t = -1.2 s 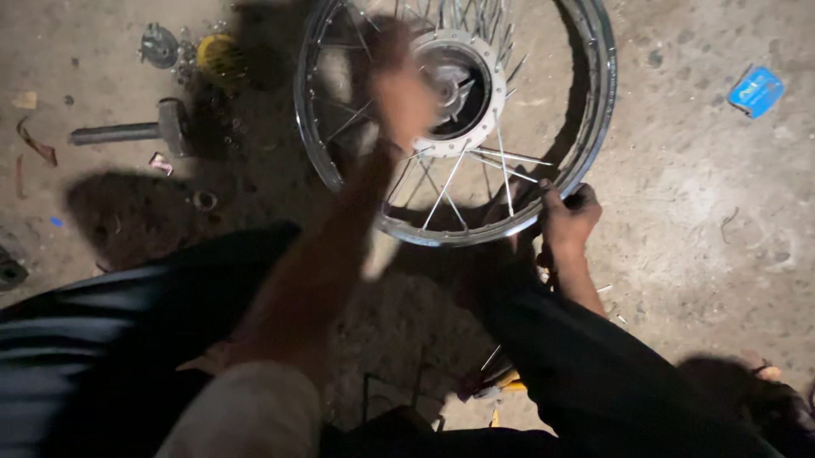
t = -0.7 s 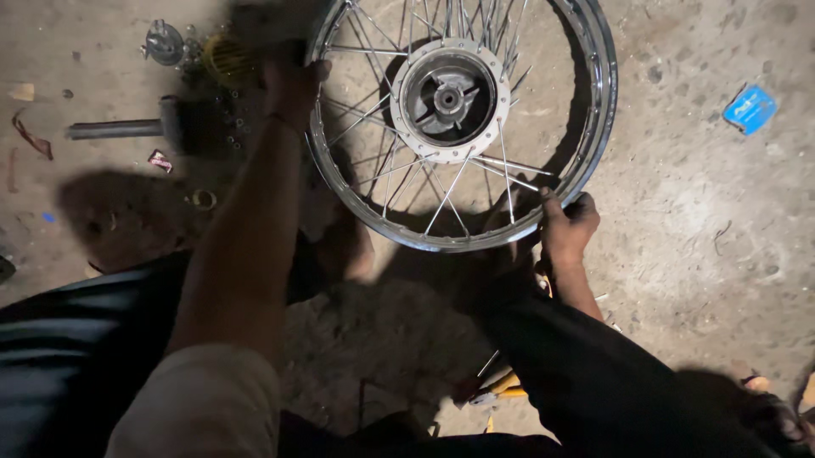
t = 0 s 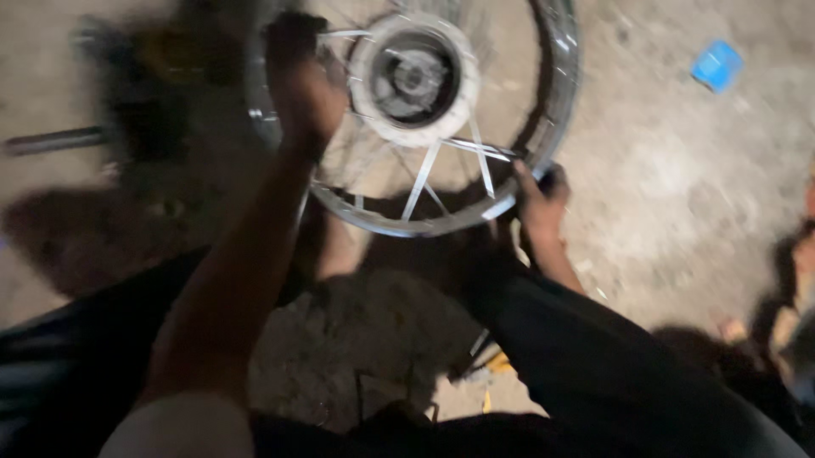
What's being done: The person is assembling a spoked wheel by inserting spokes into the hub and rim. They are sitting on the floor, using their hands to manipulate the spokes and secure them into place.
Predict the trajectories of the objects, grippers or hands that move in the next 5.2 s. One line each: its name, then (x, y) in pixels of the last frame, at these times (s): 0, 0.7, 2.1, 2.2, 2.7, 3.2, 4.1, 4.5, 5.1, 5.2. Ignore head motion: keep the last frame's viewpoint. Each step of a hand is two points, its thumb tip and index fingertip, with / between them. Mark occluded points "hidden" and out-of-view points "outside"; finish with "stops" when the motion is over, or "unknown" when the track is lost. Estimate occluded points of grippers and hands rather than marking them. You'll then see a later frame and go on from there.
left hand: (336, 80)/(333, 50) (516, 165)/(513, 165) (498, 197)/(497, 180) (500, 194)/(502, 177) (511, 179)/(511, 172) (505, 185)/(517, 169) (276, 65)/(252, 27) (283, 97)/(267, 84) (283, 101)/(264, 97) (281, 105)/(265, 99)
right hand: (522, 163)/(527, 170) (540, 169)/(524, 168) (499, 201)/(528, 181) (498, 204)/(527, 184) (508, 199)/(530, 177) (511, 199)/(528, 185) (527, 181)/(526, 180) (533, 178)/(530, 175) stops

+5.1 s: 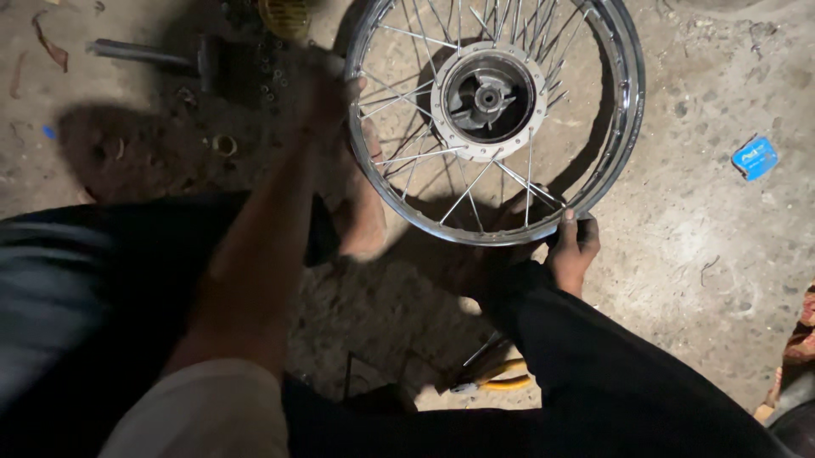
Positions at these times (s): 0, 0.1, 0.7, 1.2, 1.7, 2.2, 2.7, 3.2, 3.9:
chrome spoked wheel with hub: (490, 99) (489, 99) (489, 101) (487, 100) (486, 101) (479, 106) (477, 107) (475, 105) (488, 101)
left hand: (365, 83)/(348, 75) (363, 86)/(349, 77) (359, 96)/(346, 77) (370, 127)/(351, 117) (374, 149)/(362, 156) (440, 149)/(445, 129) (530, 207)/(539, 209) (543, 221)/(548, 213) (543, 210)/(545, 205)
right hand: (572, 213)/(567, 214) (572, 212)/(566, 214) (572, 213)/(566, 215) (570, 215)/(565, 214) (569, 216)/(565, 216) (558, 222)/(563, 219) (557, 228)/(562, 225) (555, 230)/(555, 225) (561, 225)/(562, 215)

